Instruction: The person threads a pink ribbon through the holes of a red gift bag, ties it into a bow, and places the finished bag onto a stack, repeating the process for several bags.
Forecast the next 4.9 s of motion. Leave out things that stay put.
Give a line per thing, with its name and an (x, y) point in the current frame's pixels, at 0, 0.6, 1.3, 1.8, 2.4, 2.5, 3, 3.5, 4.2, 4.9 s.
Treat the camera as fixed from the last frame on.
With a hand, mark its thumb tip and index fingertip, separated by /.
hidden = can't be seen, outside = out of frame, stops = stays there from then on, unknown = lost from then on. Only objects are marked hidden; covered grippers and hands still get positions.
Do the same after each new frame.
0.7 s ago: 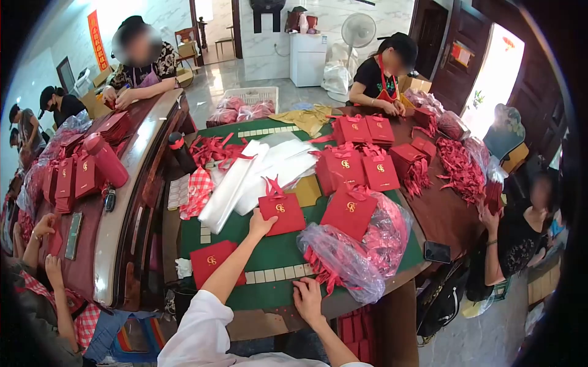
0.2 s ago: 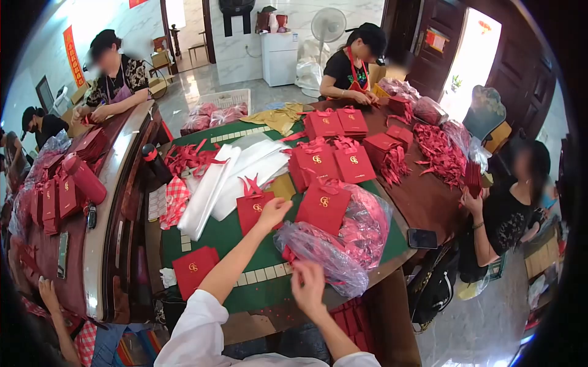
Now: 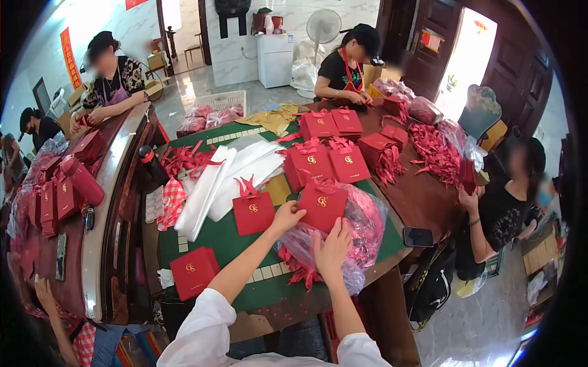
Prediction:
red gift bag with ribbon bow: (322, 206) (253, 204) (255, 213) stops
flat red gift bag with gold logo: (194, 272) (194, 272) (194, 272) (194, 272) (197, 275) (210, 282) (256, 304) (254, 306) (259, 311) (261, 319)
pink ribbon: hidden hidden hidden hidden hidden hidden hidden (301, 272) (284, 305) (270, 304)
left hand: (305, 210)/(300, 203) (239, 208)/(235, 201) (244, 221)/(233, 217) (183, 258)/(171, 249) (187, 282)/(172, 270) (193, 287)/(181, 274) (238, 310)/(230, 298) (245, 312)/(234, 295) (260, 301)/(255, 289) (263, 306)/(261, 296)
right hand: (318, 233)/(337, 218) (269, 277)/(268, 269) (270, 288)/(269, 280) (263, 288)/(262, 280) (225, 285)/(227, 281) (237, 291)/(239, 289) (294, 286)/(290, 279) (291, 284)/(292, 281) (263, 316)/(264, 312) (270, 303)/(275, 302)

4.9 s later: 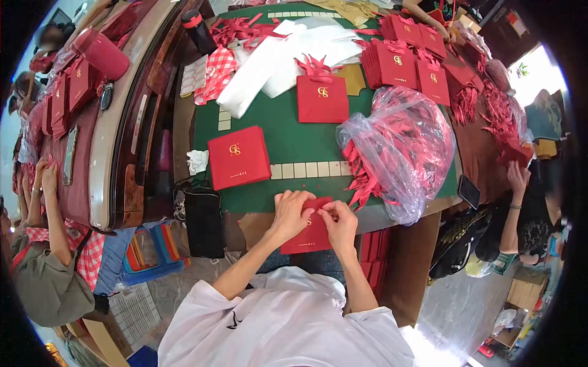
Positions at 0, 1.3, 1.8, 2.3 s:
left hand: (311, 211)/(312, 198) (313, 213)/(314, 203) (315, 211)/(319, 203) (318, 217)/(314, 210)

